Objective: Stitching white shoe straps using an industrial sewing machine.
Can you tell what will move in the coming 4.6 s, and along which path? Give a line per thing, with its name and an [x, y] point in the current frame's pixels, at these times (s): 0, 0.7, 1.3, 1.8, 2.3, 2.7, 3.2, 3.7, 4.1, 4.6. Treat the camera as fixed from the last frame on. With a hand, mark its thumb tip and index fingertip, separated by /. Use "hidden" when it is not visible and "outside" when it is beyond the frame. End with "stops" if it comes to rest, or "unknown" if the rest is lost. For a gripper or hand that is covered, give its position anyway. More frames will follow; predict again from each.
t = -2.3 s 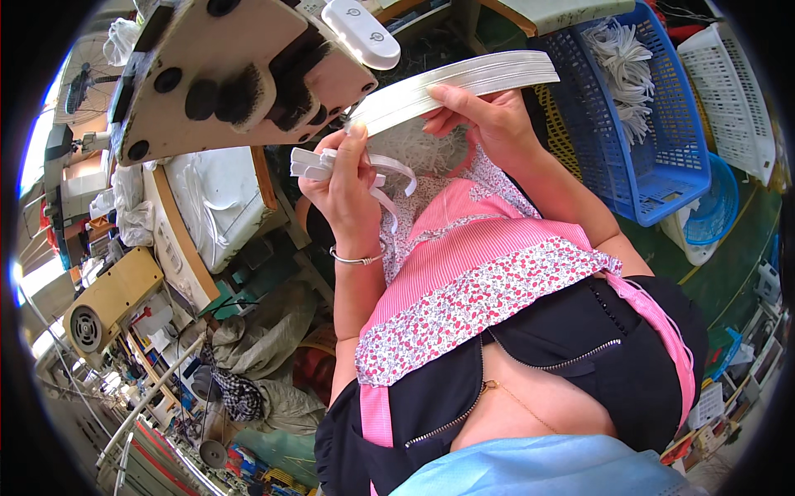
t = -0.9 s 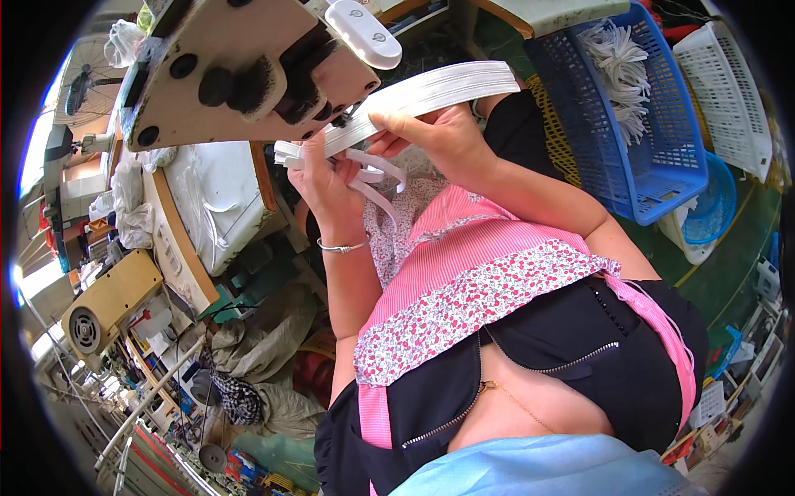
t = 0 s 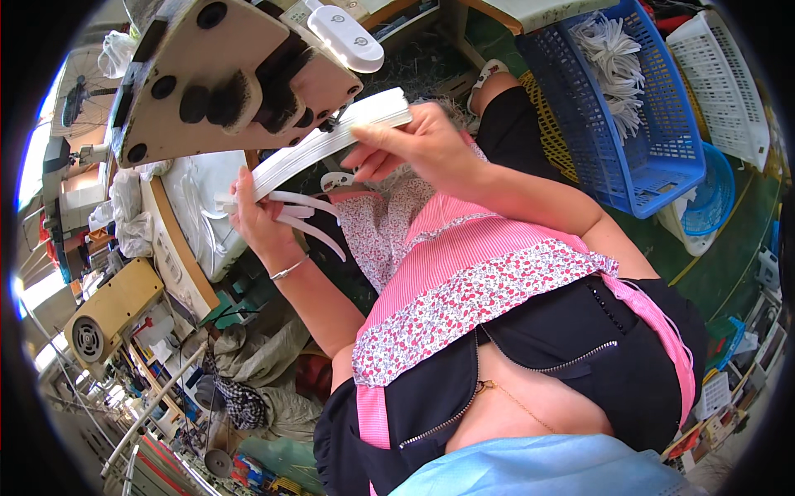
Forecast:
bunch of white shoe straps: [267, 207] [301, 230] [329, 168] [322, 169] [316, 171] [313, 177] [306, 177] [333, 177] [304, 175] [285, 193]
wide ribbed white shoe strap: [325, 143] [363, 179] [420, 86] [417, 82] [421, 89] [412, 85] [407, 89] [394, 96] [390, 97] [350, 120]
left hand: [240, 170]/[247, 180] [281, 198]/[279, 204] [353, 128]/[360, 125] [351, 133]/[347, 129] [345, 135]/[342, 135] [332, 139]/[331, 140] [326, 140]/[328, 137] [291, 142]/[320, 143] [292, 139]/[293, 155] [256, 160]/[259, 179]
right hand: [362, 130]/[351, 144] [337, 206]/[324, 202] [446, 85]/[424, 82] [437, 87]/[418, 81] [419, 98]/[405, 95] [405, 97]/[388, 99] [400, 97]/[389, 99] [370, 118]/[361, 115] [426, 88]/[401, 103] [432, 89]/[423, 88]

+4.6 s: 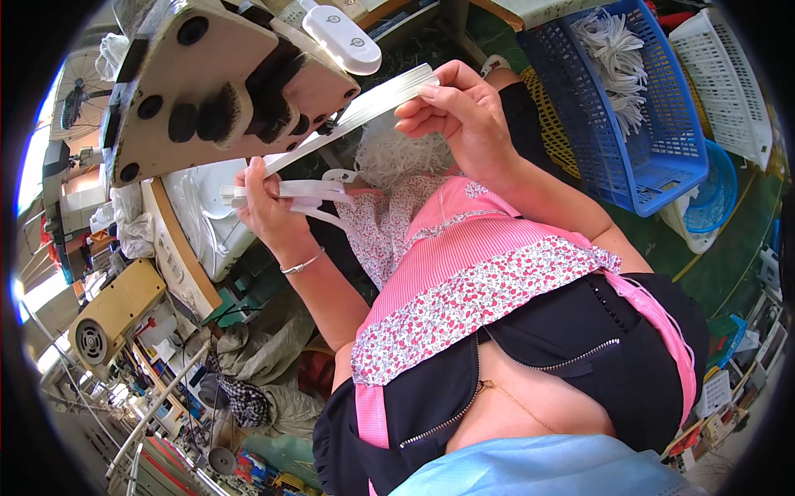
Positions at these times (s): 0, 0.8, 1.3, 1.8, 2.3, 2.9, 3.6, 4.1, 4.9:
bunch of white shoe straps: [286, 192] [280, 213] [299, 226] [431, 144] [447, 109] [439, 105] [405, 96] [396, 105] [409, 93]
wide ribbed white shoe strap: [350, 119] [290, 168] hidden hidden hidden hidden hidden hidden hidden
narrow white shoe strap: hidden hidden hidden hidden [409, 101] [403, 99] [360, 111] [348, 123] [343, 126]
left hand: [256, 159]/[260, 178] [235, 207]/[238, 207] [260, 204]/[265, 213] [355, 140]/[394, 133] [364, 130]/[364, 128] [349, 123]/[348, 124] [303, 164]/[311, 168] [307, 150]/[311, 148] [339, 130]/[343, 130]
right hand: [434, 87]/[425, 86] [345, 132]/[346, 139] [370, 189]/[376, 156] [417, 154]/[403, 146] [426, 107]/[413, 93] [418, 106]/[404, 96] [378, 107]/[364, 101] [368, 115]/[357, 108] [378, 103]/[367, 99]

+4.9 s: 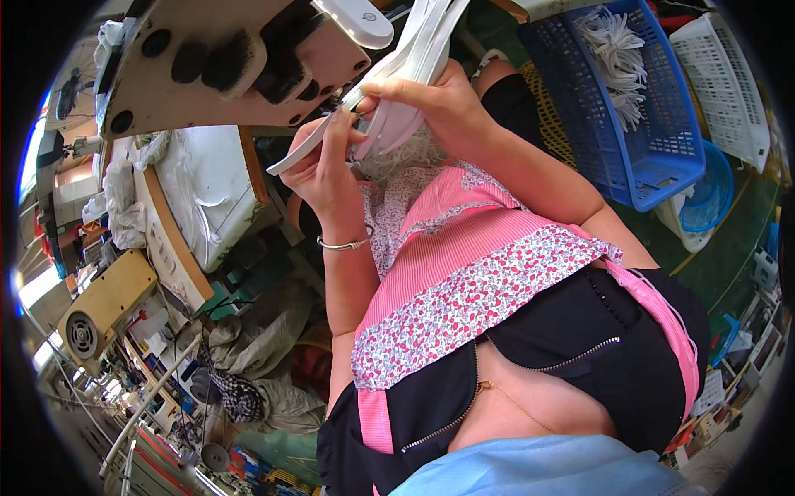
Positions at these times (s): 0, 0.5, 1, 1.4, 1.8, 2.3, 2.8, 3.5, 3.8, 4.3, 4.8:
bunch of white shoe straps: [412, 77] [422, 73] [422, 76] [400, 88] [379, 110] [441, 90] [463, 65] [428, 62] [418, 69] [406, 81] [424, 68]
narrow white shoe strap: [343, 109] [340, 113] [317, 132] [298, 169] [297, 176] [327, 170] [324, 150] [307, 174] [295, 198] [327, 179] [308, 174]
narrow white shoe strap: hidden hidden hidden hidden hidden [406, 101] [418, 68] [384, 67] [359, 92] [340, 116] [337, 114]
left hand: [339, 113]/[343, 114] [311, 137]/[321, 138] [280, 166]/[295, 165] [244, 223]/[274, 193] [231, 247]/[238, 225] [359, 141]/[359, 140] [357, 112]/[364, 108] [327, 131]/[334, 125] [304, 157]/[309, 150] [317, 143]/[327, 136] [331, 143]/[330, 125]
right hand: [380, 86]/[369, 82] [391, 80]/[377, 76] [395, 75]/[383, 71] [363, 105]/[358, 97] [347, 121]/[344, 118] [405, 94]/[397, 89] [425, 65]/[418, 62] [395, 65]/[383, 62] [384, 75]/[373, 75] [370, 93]/[360, 93] [391, 74]/[382, 72]

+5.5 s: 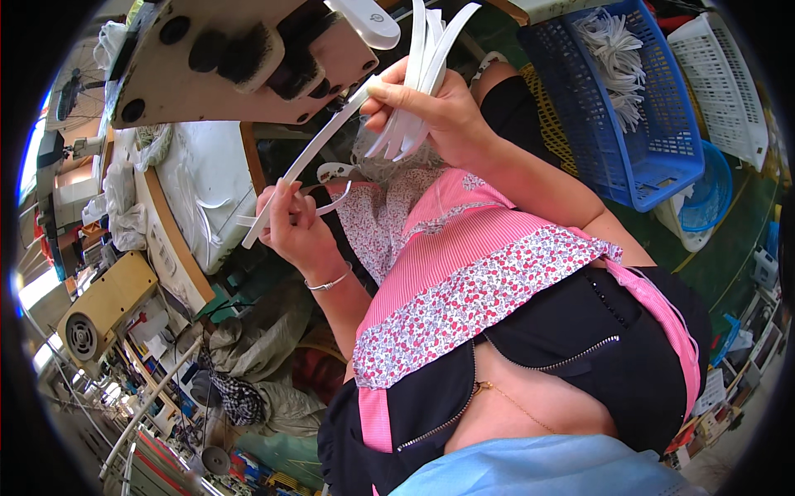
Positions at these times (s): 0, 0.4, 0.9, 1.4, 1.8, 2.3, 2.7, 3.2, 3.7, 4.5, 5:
bunch of white shoe straps: [417, 82] [401, 93] [418, 97] [451, 77] [454, 70] [455, 86] [441, 61] [424, 69] [427, 66] [431, 66] [424, 72]
narrow white shoe strap: [298, 218] [294, 231] [336, 203] [352, 171] [347, 166] [340, 165] [327, 162] [324, 188] [343, 192] [340, 180] [345, 182]
narrow white shoe strap: [304, 157] [294, 180] [339, 194] [345, 158] [342, 155] [334, 156] [324, 153] [302, 194] [324, 193] [320, 186] [328, 183]
narrow white shoe strap: hidden hidden hidden [419, 81] [419, 77] [415, 97] [411, 72] [368, 91] [356, 112] [353, 105] [348, 117]
left hand: [285, 186]/[295, 183] [241, 226]/[271, 205] [367, 171]/[363, 162] [360, 119]/[363, 113] [354, 110]/[356, 115] [351, 112]/[351, 118] [345, 111]/[344, 118] [311, 147]/[314, 149] [304, 169]/[314, 150] [318, 137]/[320, 141] [331, 139]/[332, 139]
right hand: [385, 90]/[375, 87] [359, 114]/[356, 111] [384, 89]/[379, 95] [410, 88]/[398, 78] [407, 86]/[396, 78] [410, 101]/[404, 94] [396, 85]/[388, 79] [388, 80]/[377, 78] [392, 84]/[383, 86] [394, 77]/[382, 79] [385, 93]/[375, 97]

